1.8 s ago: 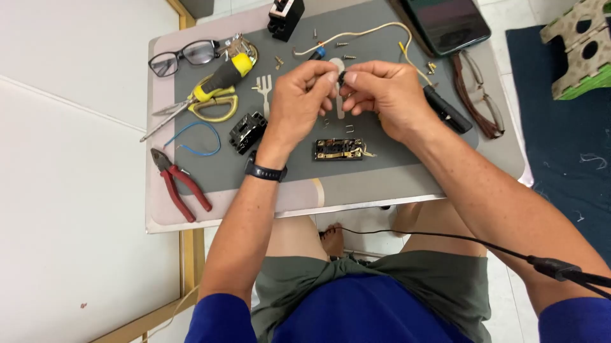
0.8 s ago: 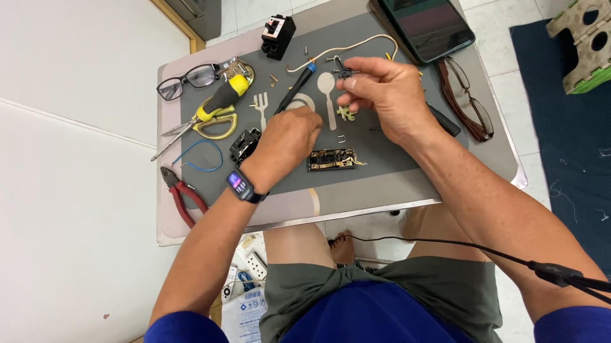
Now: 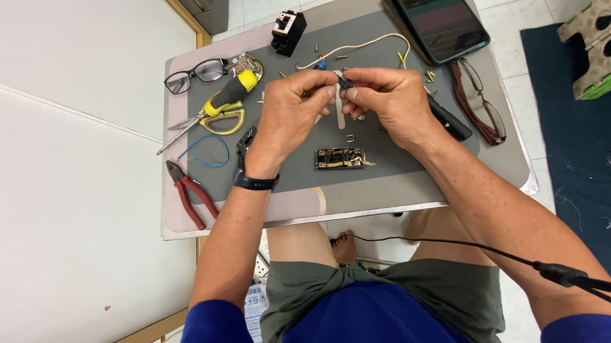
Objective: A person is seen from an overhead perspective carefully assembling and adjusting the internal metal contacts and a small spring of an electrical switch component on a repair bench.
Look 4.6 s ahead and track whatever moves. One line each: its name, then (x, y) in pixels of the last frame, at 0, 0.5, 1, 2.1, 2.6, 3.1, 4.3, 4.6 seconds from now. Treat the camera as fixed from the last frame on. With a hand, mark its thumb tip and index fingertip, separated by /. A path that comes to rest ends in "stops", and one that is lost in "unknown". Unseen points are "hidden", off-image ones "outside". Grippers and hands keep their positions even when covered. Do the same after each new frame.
small black switch lever: (345, 83) (348, 76) (344, 81) (344, 84) (342, 84) (343, 95) (334, 87) (332, 90)
left hand: (331, 90)/(340, 80) (334, 86)/(317, 87) (332, 87)/(314, 97) (332, 93)/(318, 99) (333, 88)/(327, 90) (327, 94)/(326, 87) (338, 95)/(330, 74) (336, 96)/(332, 79)
right hand: (348, 95)/(347, 71) (356, 83)/(350, 69) (350, 88)/(345, 74) (351, 90)/(349, 78) (350, 92)/(348, 77) (342, 104)/(339, 89) (346, 97)/(356, 90) (343, 102)/(349, 92)

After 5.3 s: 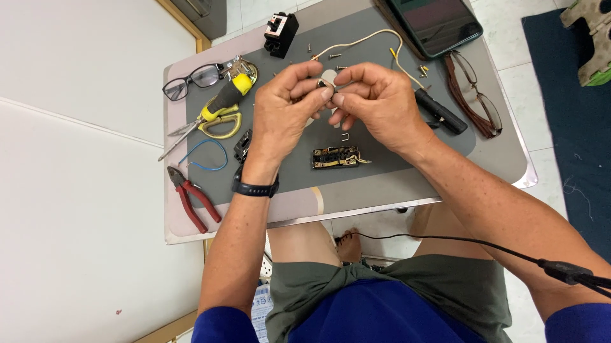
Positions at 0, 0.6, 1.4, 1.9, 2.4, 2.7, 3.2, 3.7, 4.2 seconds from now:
small black switch lever: (327, 86) (325, 90) (333, 90) (362, 59) (397, 23) (383, 38) (365, 54) stops
brass switch contact mechanism: hidden hidden hidden (350, 110) (350, 110) (354, 109) (352, 78) (340, 71) (342, 68)
U-shaped metal wire clip: hidden hidden hidden hidden (400, 27) (386, 39) hidden hidden hidden
left hand: (328, 91)/(321, 68) (325, 96)/(319, 71) (331, 83)/(328, 80) (358, 59)/(367, 34) (343, 91)/(341, 76) (349, 115)/(353, 108) (344, 68)/(347, 85) (336, 73)/(344, 60) (335, 74)/(344, 55)
right hand: (336, 97)/(335, 85) (342, 96)/(339, 83) (333, 96)/(336, 83) (368, 74)/(356, 81) (399, 42)/(391, 56) (386, 52)/(379, 65) (366, 63)/(360, 79) (361, 62)/(354, 75) (363, 59)/(355, 75)

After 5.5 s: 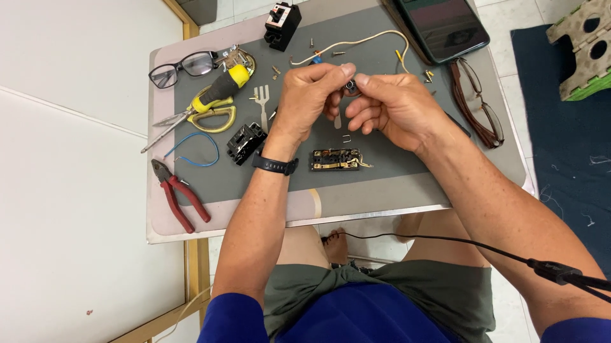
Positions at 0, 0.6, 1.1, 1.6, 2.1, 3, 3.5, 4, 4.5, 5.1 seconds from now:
small black switch lever: (350, 86) (353, 86) (364, 64) (367, 60) (368, 57) (366, 61) (366, 61) (366, 64) (359, 66) (355, 72)
brass switch contact mechanism: hidden hidden (335, 58) (347, 68) (355, 69) (356, 74) (356, 76) (357, 77) (355, 79) (348, 80)
left hand: (352, 68)/(348, 90) (355, 66)/(354, 76) (322, 62)/(329, 59) (333, 74)/(337, 60) (337, 79)/(346, 62) (346, 84)/(339, 46) (346, 84)/(340, 44) (345, 87)/(341, 47) (341, 89)/(337, 48) (342, 92)/(334, 50)
right hand: (357, 78)/(351, 95) (364, 77)/(349, 94) (374, 58)/(358, 77) (378, 56)/(360, 74) (380, 55)/(361, 70) (375, 58)/(372, 79) (373, 59)/(369, 84) (372, 65)/(367, 88) (366, 70)/(355, 84) (357, 85)/(349, 81)

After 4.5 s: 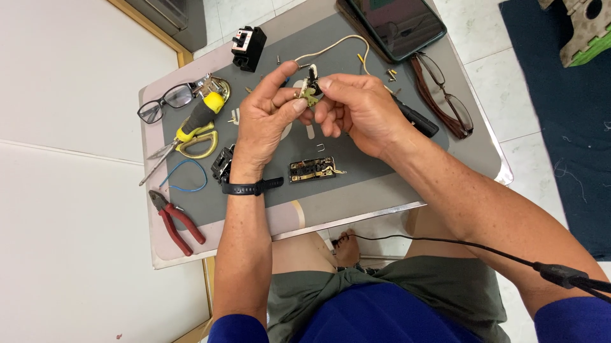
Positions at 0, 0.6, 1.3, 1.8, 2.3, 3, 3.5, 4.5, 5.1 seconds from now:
small black switch lever: (313, 80) (311, 85) (306, 99) (305, 91) (304, 91) (304, 88) (303, 87) (312, 70) (314, 80)
brass switch contact mechanism: (309, 93) (303, 95) (303, 112) (302, 106) (304, 102) (303, 104) (303, 109) hidden hidden
left hand: (302, 103)/(294, 64) (305, 105)/(290, 67) (305, 125)/(304, 84) (302, 119)/(292, 75) (308, 115)/(293, 75) (287, 96)/(288, 81) (298, 88)/(306, 92) (314, 78)/(311, 80) (302, 86)/(301, 111)
right hand: (319, 82)/(313, 97) (315, 98)/(307, 94) (317, 109)/(310, 112) (311, 99)/(307, 110) (311, 98)/(305, 106) (309, 95)/(313, 121) (312, 98)/(301, 93) (323, 82)/(320, 113) (314, 85)/(332, 115)

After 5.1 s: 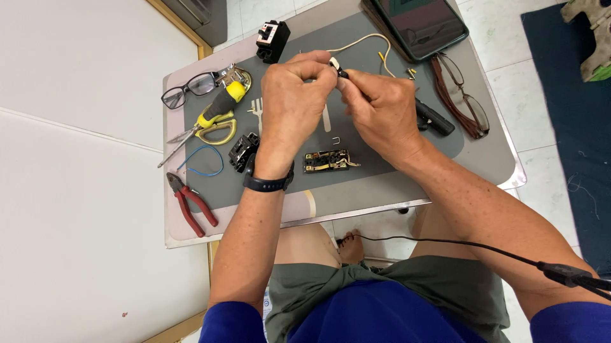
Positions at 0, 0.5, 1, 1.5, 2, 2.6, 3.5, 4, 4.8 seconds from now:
small black switch lever: (341, 71) (344, 69) (339, 63) (348, 53) (356, 47) (357, 56) (347, 75) (341, 72) (327, 79)
brass switch contact mechanism: hidden hidden (336, 83) (345, 76) (356, 74) (353, 73) (351, 91) (346, 85) (337, 86)
left hand: (328, 77)/(325, 100) (331, 74)/(338, 86) (325, 70)/(322, 86) (337, 62)/(348, 62) (346, 59)/(357, 60) (351, 91)/(336, 37) (339, 76)/(346, 73) (333, 87)/(334, 69) (335, 98)/(325, 79)
right hand: (340, 77)/(355, 107) (356, 78)/(365, 104) (346, 75)/(335, 90) (357, 61)/(345, 80) (358, 53)/(349, 77) (360, 63)/(357, 82) (350, 76)/(352, 91) (350, 70)/(345, 65) (347, 88)/(343, 73)

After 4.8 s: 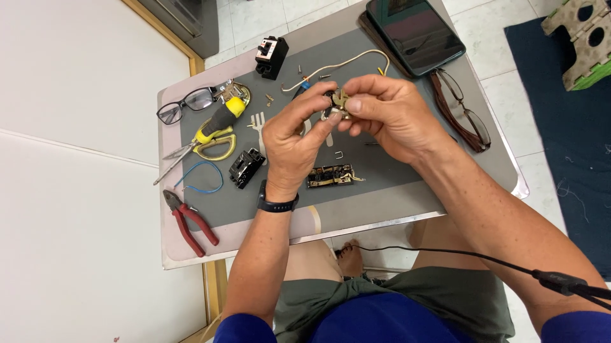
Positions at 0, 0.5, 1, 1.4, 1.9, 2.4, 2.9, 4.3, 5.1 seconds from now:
small black switch lever: (330, 97) (332, 111) (330, 106) (335, 103) (342, 95) (334, 104) (320, 102) (320, 98) hidden
brass switch contact mechanism: (340, 104) (341, 118) (336, 118) (339, 115) (350, 107) (341, 110) (351, 119) stops
left hand: (339, 116)/(329, 98) (333, 119)/(332, 103) (317, 100)/(317, 69) (320, 103)/(334, 67) (330, 106)/(354, 68) (332, 110)/(336, 90) (313, 104)/(316, 81) (310, 103)/(316, 74) (310, 100)/(320, 106)
right hand: (349, 105)/(345, 90) (344, 118)/(347, 113) (343, 115)/(344, 114) (348, 112)/(348, 110) (360, 103)/(358, 96) (349, 106)/(350, 101) (353, 108)/(348, 102) (337, 101)/(315, 91) (324, 103)/(324, 105)

